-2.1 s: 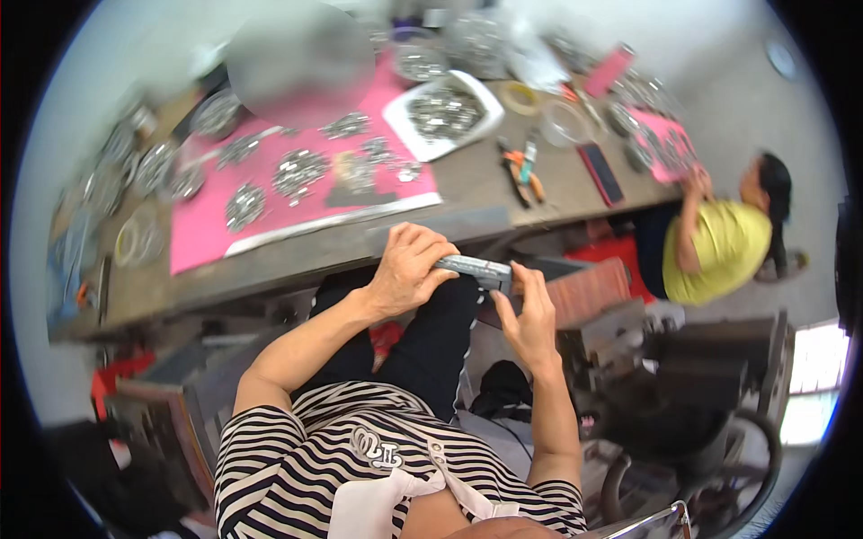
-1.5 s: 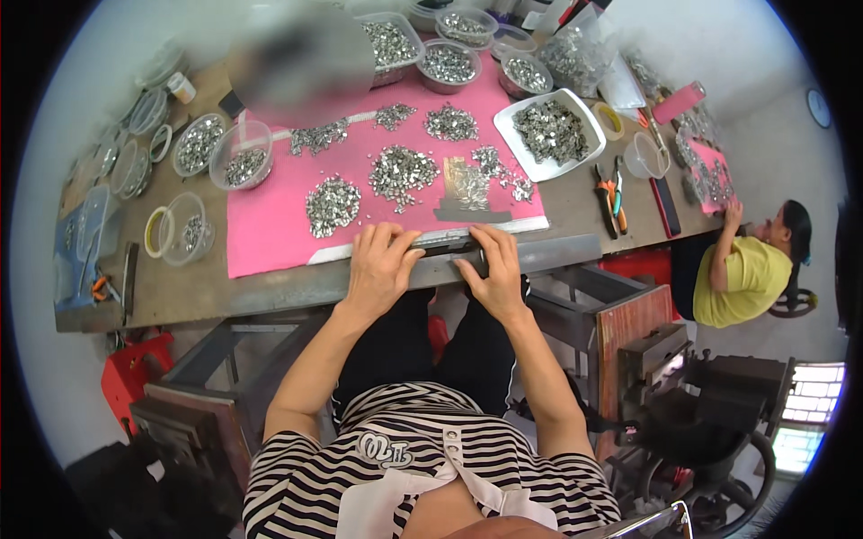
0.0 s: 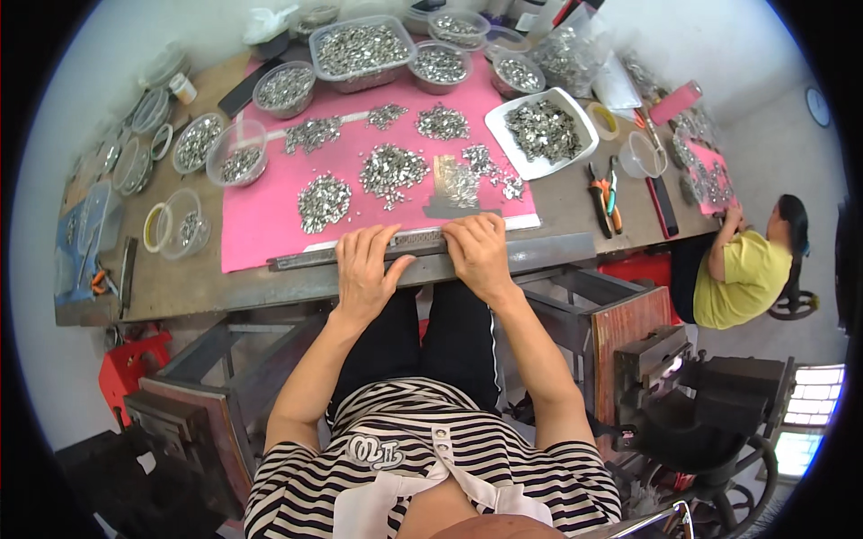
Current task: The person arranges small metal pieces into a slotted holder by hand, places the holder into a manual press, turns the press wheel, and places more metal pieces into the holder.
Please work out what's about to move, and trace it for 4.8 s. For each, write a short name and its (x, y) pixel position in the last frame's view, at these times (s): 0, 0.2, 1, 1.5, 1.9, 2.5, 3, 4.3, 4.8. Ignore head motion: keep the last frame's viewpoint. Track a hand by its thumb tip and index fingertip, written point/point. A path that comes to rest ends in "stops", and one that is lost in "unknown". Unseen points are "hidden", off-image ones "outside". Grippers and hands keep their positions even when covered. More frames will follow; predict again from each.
left hand: (410, 259)/(396, 226) (409, 259)/(394, 226) (409, 259)/(396, 229) (410, 260)/(396, 230) (411, 257)/(397, 229) (413, 258)/(399, 228) (411, 258)/(398, 230) (347, 221)/(344, 218) (391, 242)/(387, 240)
right hand: (451, 234)/(451, 226) (452, 236)/(446, 227) (507, 206)/(510, 202) (513, 211)/(515, 204) (489, 218)/(490, 214) (445, 241)/(445, 234) (518, 205)/(516, 199) (493, 208)/(493, 202) (492, 211)/(495, 207)

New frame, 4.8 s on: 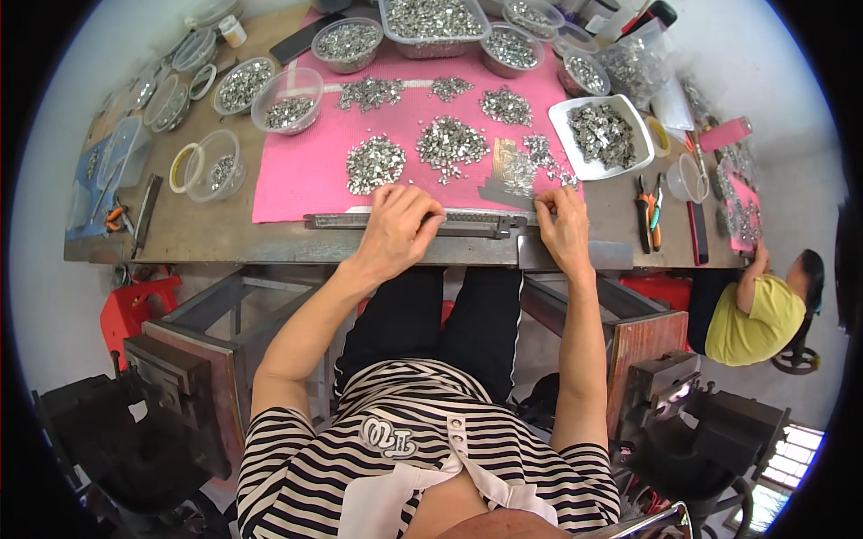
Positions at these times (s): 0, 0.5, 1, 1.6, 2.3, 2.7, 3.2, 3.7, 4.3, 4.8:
left hand: (437, 217)/(435, 214) (443, 220)/(442, 213) (446, 222)/(445, 215) (442, 223)/(410, 180) (397, 182)/(396, 177) (399, 185)/(399, 179) stops
right hand: (540, 204)/(544, 201) (501, 225)/(504, 218) (499, 225)/(500, 218) (494, 222)/(501, 212) (436, 189)/(435, 181) (435, 189)/(438, 184) (445, 192)/(444, 189) (469, 212)/(472, 207) (434, 190)/(432, 184) (418, 187)/(420, 181)

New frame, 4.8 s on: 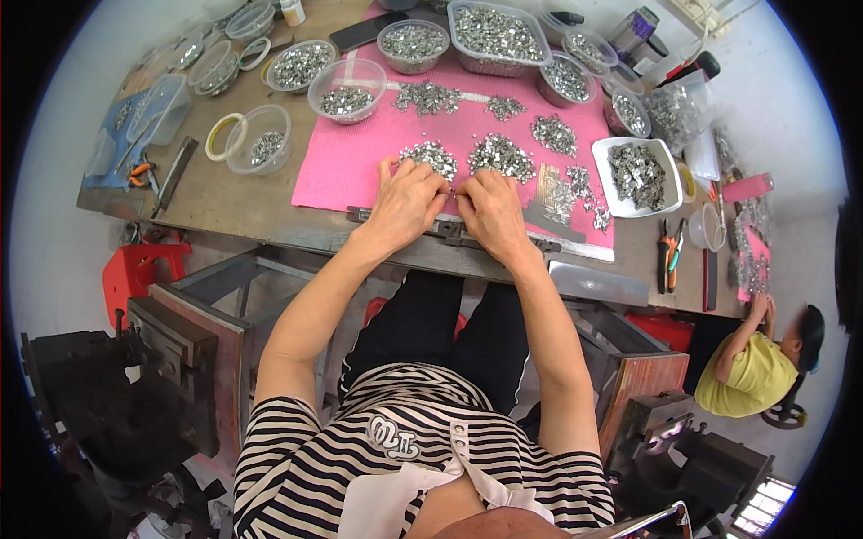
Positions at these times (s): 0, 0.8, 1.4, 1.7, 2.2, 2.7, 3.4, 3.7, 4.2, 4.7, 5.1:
left hand: (443, 195)/(441, 191) (490, 233)/(492, 222) (473, 229)/(471, 204) (443, 197)/(440, 191) (445, 193)/(443, 188) (503, 239)/(503, 233) (454, 216)/(460, 217) (458, 209)/(462, 208) (457, 202)/(455, 197) (499, 232)/(499, 226) (502, 227)/(506, 219)
right hand: (460, 197)/(464, 192) (509, 243)/(513, 236) (503, 216)/(505, 209) (479, 204)/(480, 199) (489, 208)/(494, 204) (519, 239)/(526, 235) (532, 235)/(535, 233) stops

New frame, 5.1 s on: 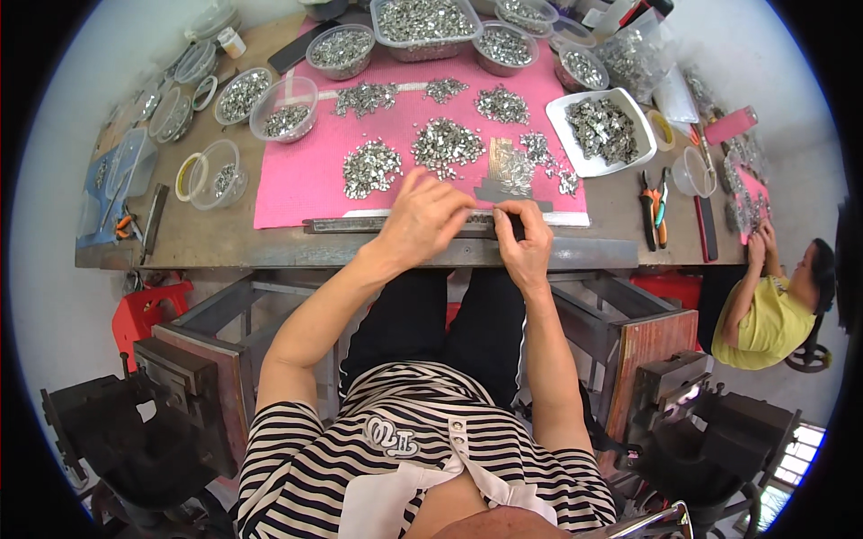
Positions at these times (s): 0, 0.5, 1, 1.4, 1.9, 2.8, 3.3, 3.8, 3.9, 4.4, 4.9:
left hand: (462, 211)/(465, 203) (440, 217)/(448, 191) (422, 206)/(420, 176) (445, 221)/(444, 189) (429, 199)/(433, 194) (424, 190)/(425, 185) (434, 192)/(436, 187) (437, 194)/(439, 185) (438, 195)/(437, 187) (444, 220)/(441, 211) (444, 220)/(444, 210)
right hand: (496, 213)/(500, 208) (485, 201)/(488, 190) (465, 195)/(456, 172) (474, 212)/(463, 194) (480, 192)/(478, 184) (459, 199)/(462, 195) (456, 196)/(460, 193) (457, 196)/(460, 193) (458, 196)/(462, 194) (467, 220)/(470, 213) (468, 196)/(470, 191)

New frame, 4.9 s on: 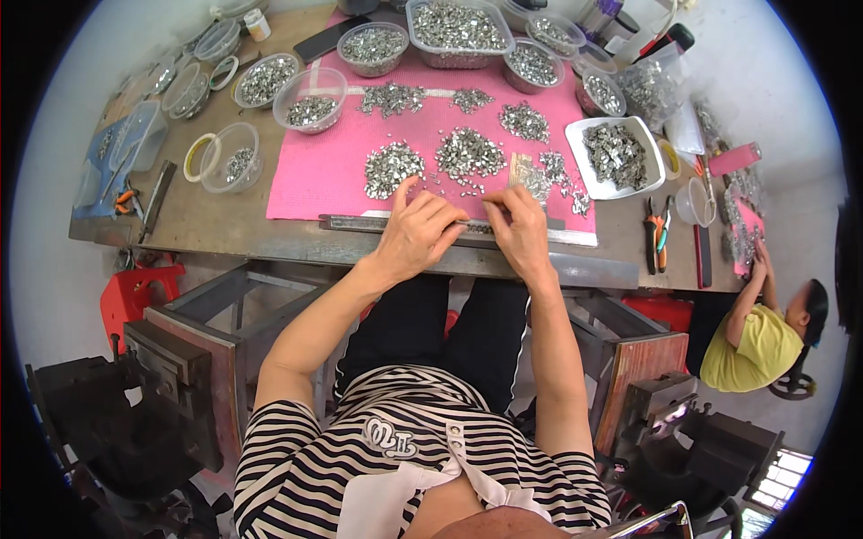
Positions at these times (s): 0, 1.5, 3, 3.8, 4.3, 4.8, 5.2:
left hand: (460, 228)/(461, 219) (456, 189)/(455, 185) (449, 223)/(454, 203) (452, 200)/(449, 196) (454, 199)/(451, 195) (466, 208)/(464, 202) (489, 233)/(488, 225)
right hand: (484, 206)/(487, 202) (493, 200)/(500, 198) (497, 217)/(490, 205) (479, 197)/(482, 192) (476, 195)/(479, 190) (500, 206)/(502, 199) (506, 233)/(511, 225)

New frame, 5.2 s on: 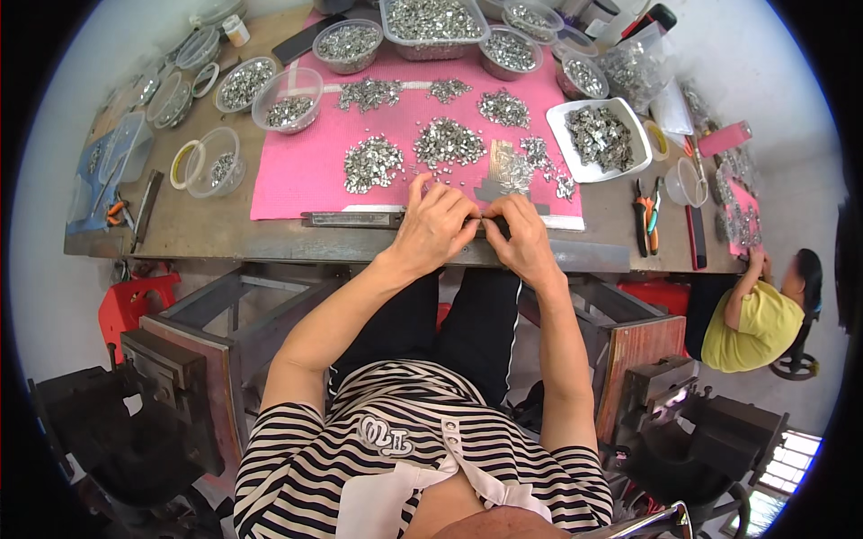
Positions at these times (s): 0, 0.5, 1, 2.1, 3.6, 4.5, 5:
left hand: (471, 222)/(470, 214) (469, 221)/(469, 212) (352, 211)/(347, 197) (447, 232)/(460, 207) (455, 238)/(450, 201) (457, 236)/(454, 201) (458, 238)/(455, 206)
right hand: (489, 221)/(493, 213) (486, 218)/(490, 211) (484, 216)/(491, 208) (499, 241)/(501, 228) (477, 191)/(481, 185) (487, 225)/(487, 219) (484, 230)/(487, 225)

